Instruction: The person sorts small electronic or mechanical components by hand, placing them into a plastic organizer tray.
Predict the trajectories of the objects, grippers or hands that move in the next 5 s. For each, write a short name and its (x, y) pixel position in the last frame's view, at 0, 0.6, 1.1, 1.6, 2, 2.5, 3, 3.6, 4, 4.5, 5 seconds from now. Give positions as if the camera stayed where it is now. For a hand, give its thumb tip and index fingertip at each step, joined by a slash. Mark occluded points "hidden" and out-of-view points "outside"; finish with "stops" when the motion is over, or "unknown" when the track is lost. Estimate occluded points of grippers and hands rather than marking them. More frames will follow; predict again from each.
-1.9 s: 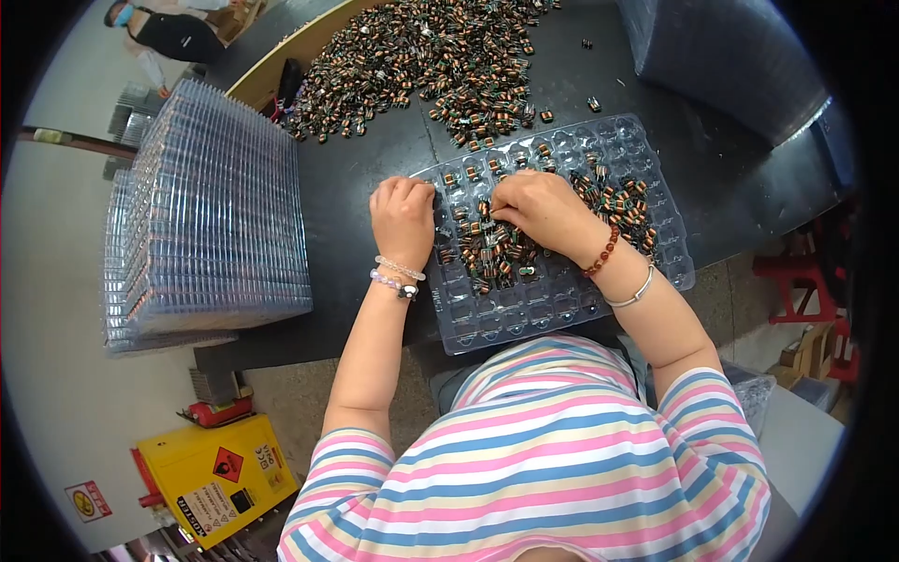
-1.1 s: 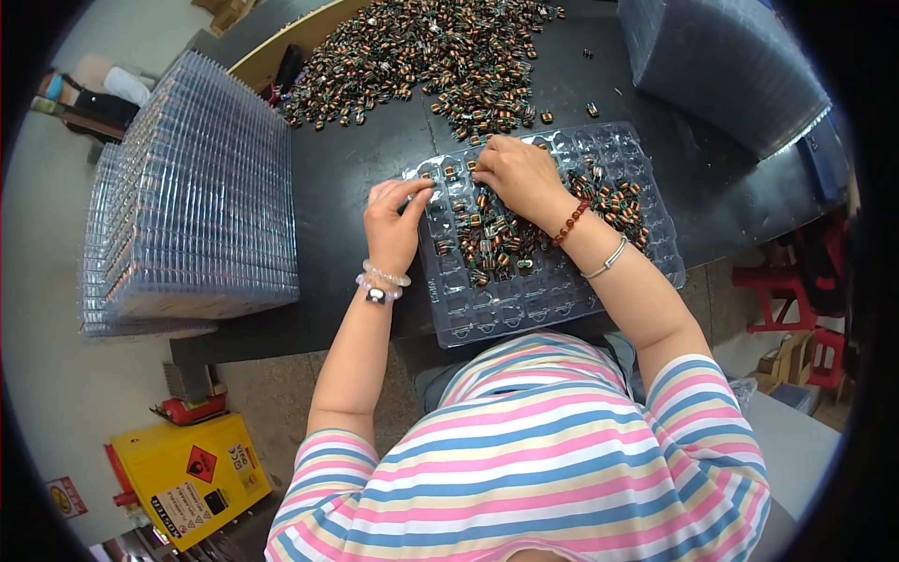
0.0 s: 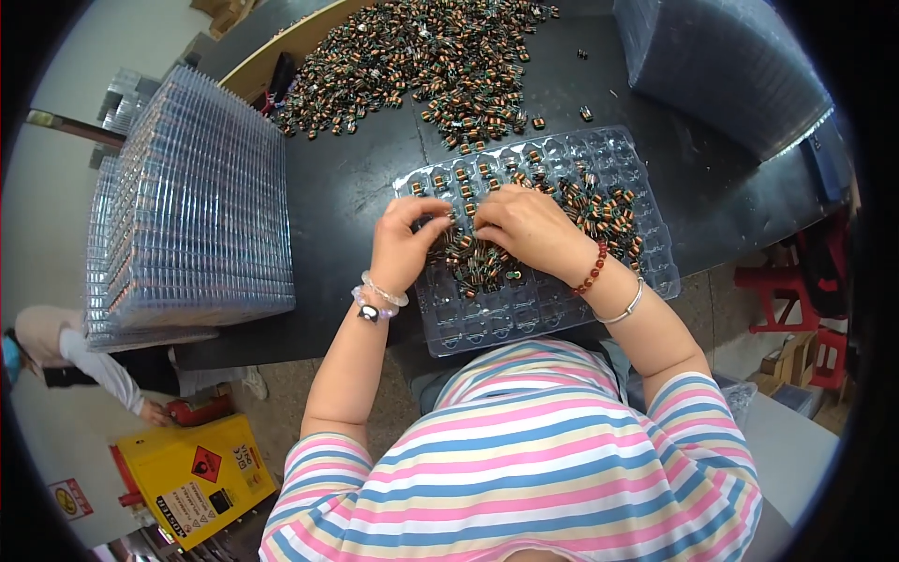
left hand: (448, 229)/(447, 211) (439, 203)/(441, 188) (432, 193)/(437, 180) (433, 209)/(433, 198) (446, 224)/(447, 222) (460, 246)/(458, 231) (426, 219)/(422, 211) (450, 242)/(450, 230) (444, 234)/(444, 223) (448, 234)/(451, 226) (432, 233)/(426, 226)
right hand: (483, 240)/(486, 228) (482, 236)/(478, 226) (504, 167)/(492, 160) (502, 170)/(490, 157) (500, 173)/(489, 157) (498, 174)/(490, 156) (497, 180)/(487, 166) (498, 179)/(486, 167) (497, 179)/(487, 167) (476, 209)/(479, 202) (459, 225)/(467, 219)

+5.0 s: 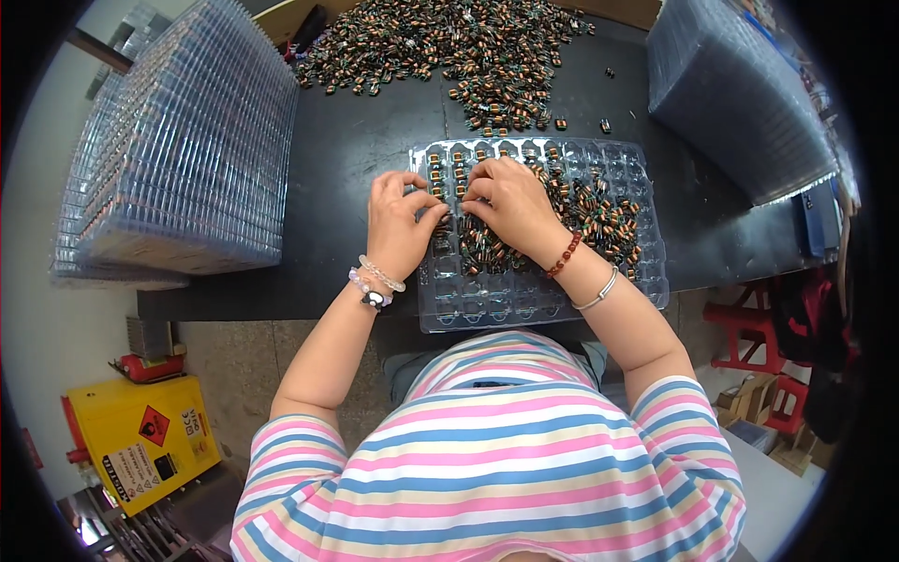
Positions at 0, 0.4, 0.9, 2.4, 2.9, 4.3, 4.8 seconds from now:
left hand: (438, 209)/(433, 201) (447, 225)/(445, 219) (439, 234)/(434, 225) (444, 256)/(447, 247) (427, 232)/(431, 221) (427, 248)/(434, 235) (443, 289)/(440, 266)
right hand: (468, 206)/(476, 202) (468, 206)/(477, 201) (460, 229)/(462, 222) (477, 187)/(477, 175) (482, 188)/(481, 180) (483, 173)/(481, 164) (507, 200)/(503, 185)

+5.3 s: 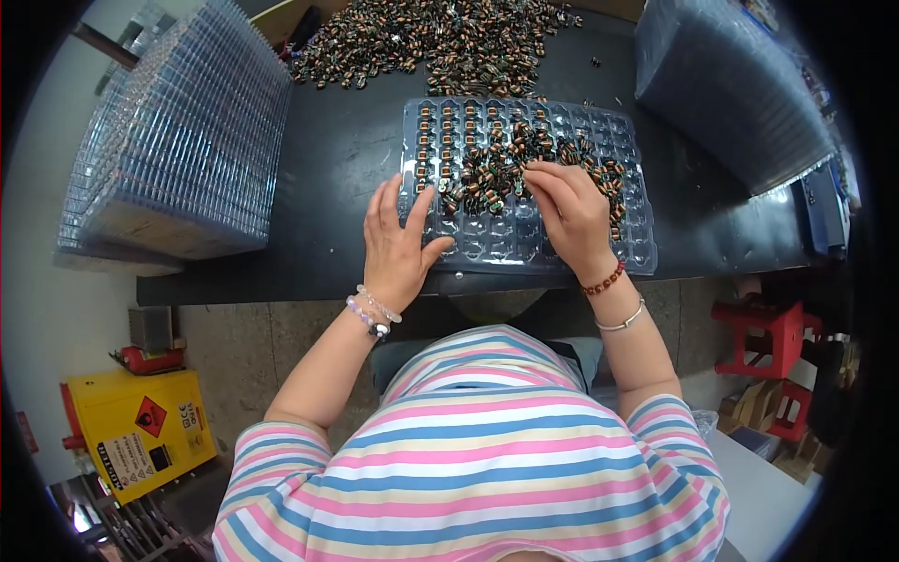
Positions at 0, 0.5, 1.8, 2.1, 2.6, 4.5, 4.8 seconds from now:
left hand: (446, 238)/(432, 189) (441, 187)/(441, 175) (430, 208)/(423, 195) (412, 247)/(420, 227) (410, 251)/(424, 247) (437, 206)/(444, 191) (440, 216)/(440, 206)
right hand: (535, 184)/(531, 171) (512, 238)/(511, 229) (488, 205)/(474, 190) (483, 216)/(476, 201) (500, 216)/(491, 193) (530, 221)/(532, 215) (504, 210)/(496, 193)

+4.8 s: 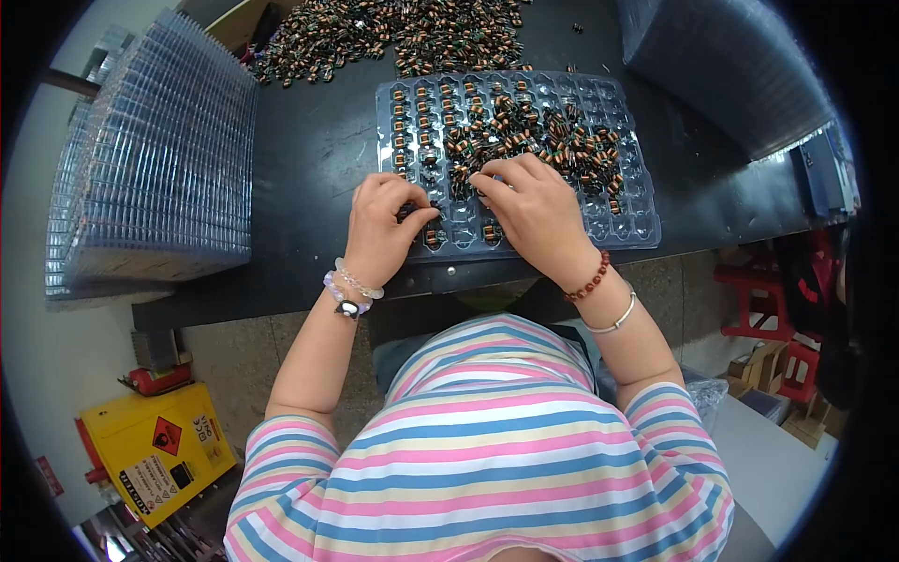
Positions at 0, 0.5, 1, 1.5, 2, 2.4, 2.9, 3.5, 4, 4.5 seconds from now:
small copper coil component: hidden hidden (461, 208) (467, 230) (466, 235) stops
left hand: (427, 209)/(425, 198) (449, 171)/(458, 153) (453, 208)/(459, 196) (465, 218)/(465, 213) (473, 188)/(470, 176) (452, 230)/(455, 223) (426, 196)/(430, 182) (433, 220)/(433, 208) (430, 185)/(435, 170) (424, 197)/(424, 190)
right hand: (494, 197)/(484, 180) (504, 200)/(498, 188) (503, 222)/(492, 209) (494, 214)/(498, 206) (494, 214)/(499, 206) (497, 184)/(486, 161) (493, 185)/(486, 172) (500, 192)/(483, 176) (489, 200)/(478, 184) (494, 191)/(484, 172)

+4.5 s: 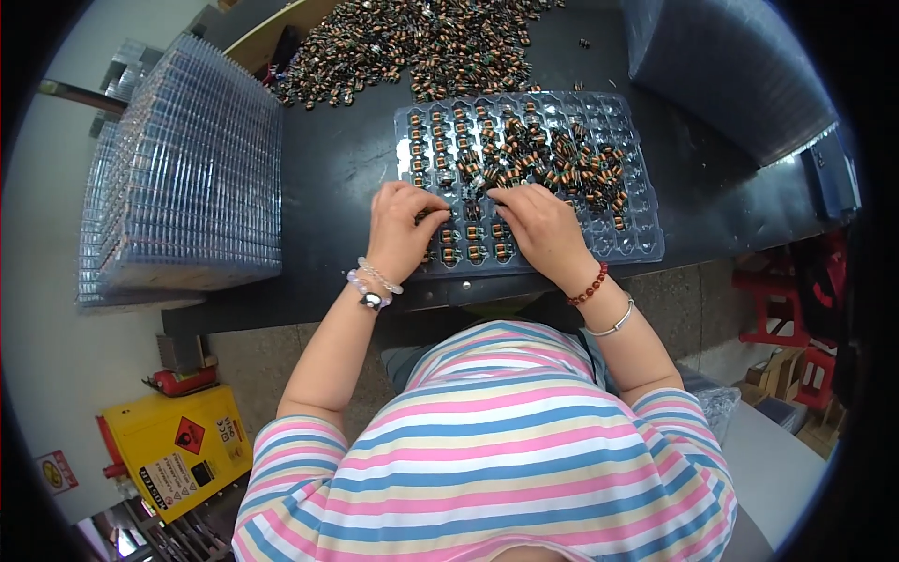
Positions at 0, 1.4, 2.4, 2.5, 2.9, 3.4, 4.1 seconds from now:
left hand: (442, 216)/(441, 209) (464, 182)/(469, 161) (469, 212)/(475, 197) (492, 233)/(494, 221) (528, 248)/(520, 244) (526, 246)/(518, 243) (578, 188)/(588, 174)
right hand: (505, 211)/(496, 194) (513, 211)/(509, 197) (512, 193)/(491, 179) (520, 189)/(501, 175) (571, 196)/(558, 179) (645, 193)/(647, 166) (618, 209)/(617, 193)

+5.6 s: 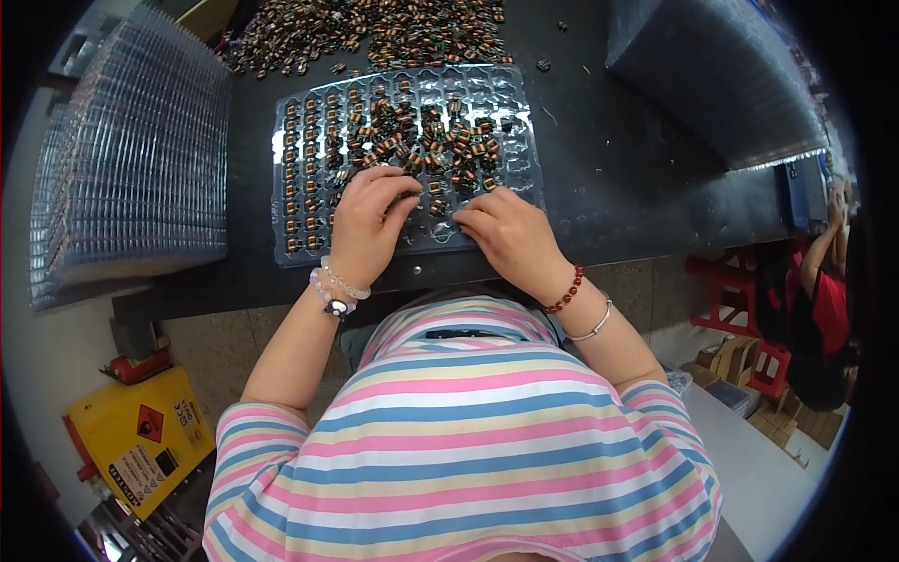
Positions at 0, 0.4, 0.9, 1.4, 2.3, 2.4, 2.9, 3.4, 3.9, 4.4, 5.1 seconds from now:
small copper coil component: hidden hidden hidden hidden (469, 176) (490, 184) (495, 225) stops
left hand: (413, 202)/(416, 191) (406, 235)/(409, 225) (413, 229)/(409, 225) (380, 180)/(377, 173) (381, 182)/(380, 172) (380, 181)/(380, 173) (439, 231)/(437, 223) (459, 186)/(461, 169) (469, 203)/(466, 192) (468, 186)/(468, 175) (504, 185)/(503, 176)
right hand: (476, 230)/(465, 219) (484, 244)/(468, 231) (454, 223)/(443, 210) (460, 219)/(448, 204) (490, 192)/(478, 174) (501, 194)/(492, 175) (506, 237)/(506, 229) (502, 241)/(501, 230) (504, 213)/(505, 204) (521, 215)/(524, 208) (536, 211)/(536, 202)

